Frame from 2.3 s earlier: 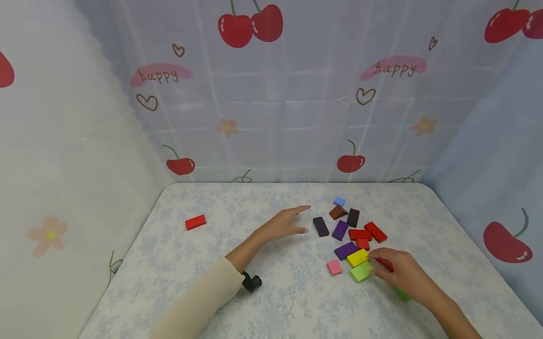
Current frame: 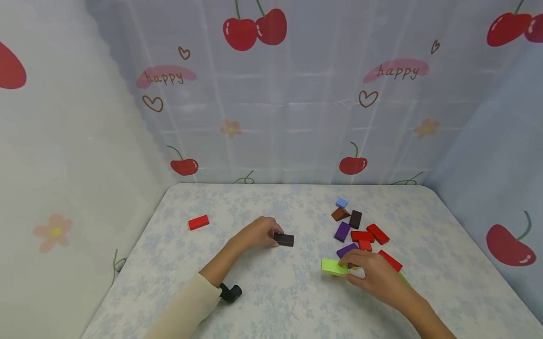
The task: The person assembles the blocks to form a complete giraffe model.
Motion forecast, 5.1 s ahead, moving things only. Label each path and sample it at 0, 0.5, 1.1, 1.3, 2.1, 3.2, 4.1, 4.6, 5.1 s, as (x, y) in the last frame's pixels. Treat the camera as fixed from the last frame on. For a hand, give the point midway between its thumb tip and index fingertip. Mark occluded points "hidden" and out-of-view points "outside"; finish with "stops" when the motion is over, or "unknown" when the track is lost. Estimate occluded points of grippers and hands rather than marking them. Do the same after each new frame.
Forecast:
dark brown rectangular block: (284, 239) (261, 244) (248, 245) stops
light lime green block: (334, 267) (306, 269) (277, 267) (269, 264) (255, 262) (244, 254) stops
left hand: (283, 240) (260, 245) (247, 246) (246, 246) (242, 240) stops
right hand: (343, 273) (314, 273) (284, 270) (277, 267) (261, 264) (250, 257) (256, 259) (282, 264) (342, 259)

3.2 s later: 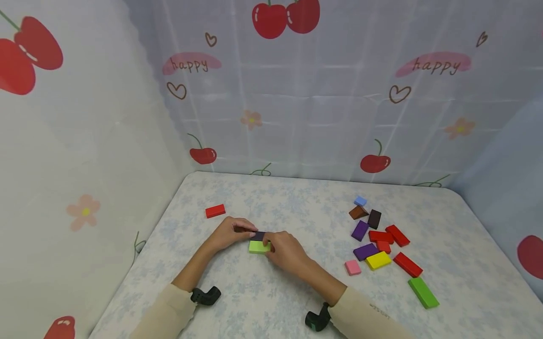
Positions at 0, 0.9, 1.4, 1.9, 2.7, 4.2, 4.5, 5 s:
green rectangular block: (423, 292) (423, 292) (423, 292) (423, 293) (423, 294) (386, 267) (363, 262) (329, 256)
right hand: (267, 251) (272, 252) (299, 260) (361, 259) (420, 286) (389, 274) (365, 269) (330, 262)

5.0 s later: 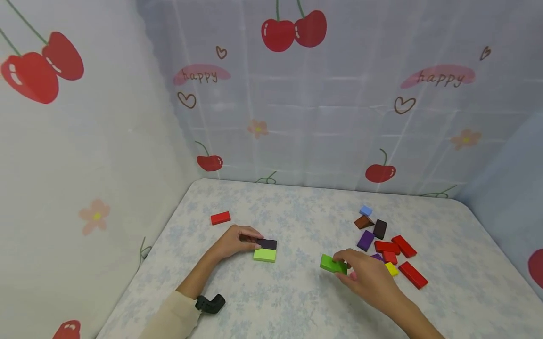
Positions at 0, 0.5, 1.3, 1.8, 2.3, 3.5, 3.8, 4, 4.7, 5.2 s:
green rectangular block: (334, 265) (307, 258) (294, 249) (291, 248) (288, 247) stops
right hand: (336, 270) (310, 262) (296, 252) (297, 251) (294, 250) (294, 250) (293, 250) (293, 250) (294, 248) (325, 242)

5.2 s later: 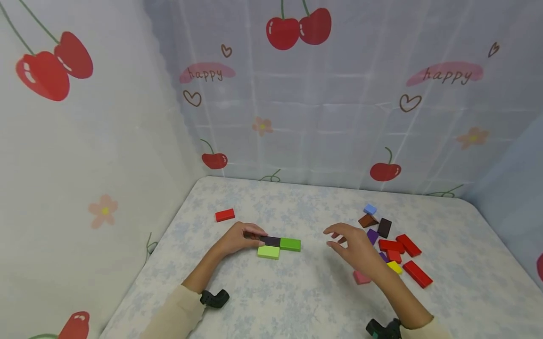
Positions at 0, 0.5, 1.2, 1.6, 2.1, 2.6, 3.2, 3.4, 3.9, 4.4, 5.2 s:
red rectangular block: (417, 274) (417, 274) (417, 274) (417, 275) (418, 276) (417, 275) (403, 268) (392, 267) (354, 269) (320, 270) (296, 264)
right hand: (328, 240) (380, 254) (418, 280) (421, 287) (425, 287) (423, 284) (412, 276) (400, 276) (360, 278) (326, 276) (302, 268)

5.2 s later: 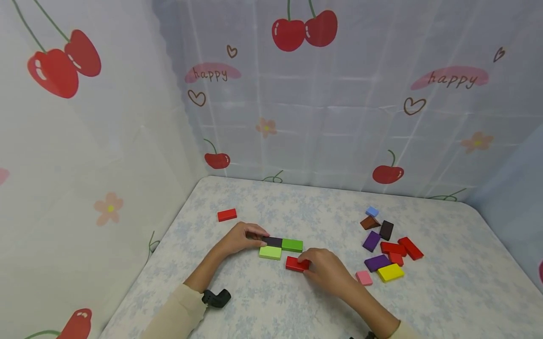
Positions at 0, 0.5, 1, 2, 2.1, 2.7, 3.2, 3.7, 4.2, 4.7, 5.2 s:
red rectangular block: (298, 265) (296, 260) (294, 258) stops
right hand: (303, 269) (302, 264) (300, 261) (297, 258) (297, 257) (299, 257) (334, 252) (380, 265) (394, 281) (392, 281) (390, 274)

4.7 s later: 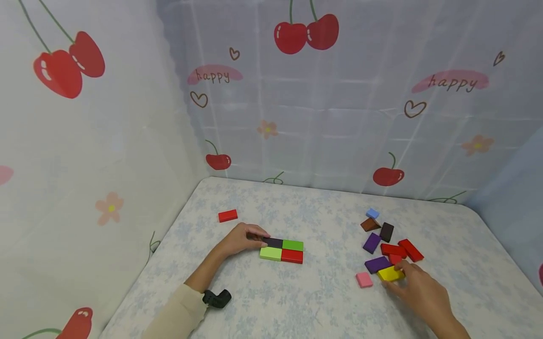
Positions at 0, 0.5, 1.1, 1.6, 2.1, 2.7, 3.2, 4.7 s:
yellow rectangular block: (391, 274) (390, 269) (345, 269) (311, 278) (287, 283) (273, 279) (268, 272) (261, 268)
right hand: (392, 283) (390, 275) (346, 276) (312, 285) (290, 290) (276, 286) (272, 281) (264, 274)

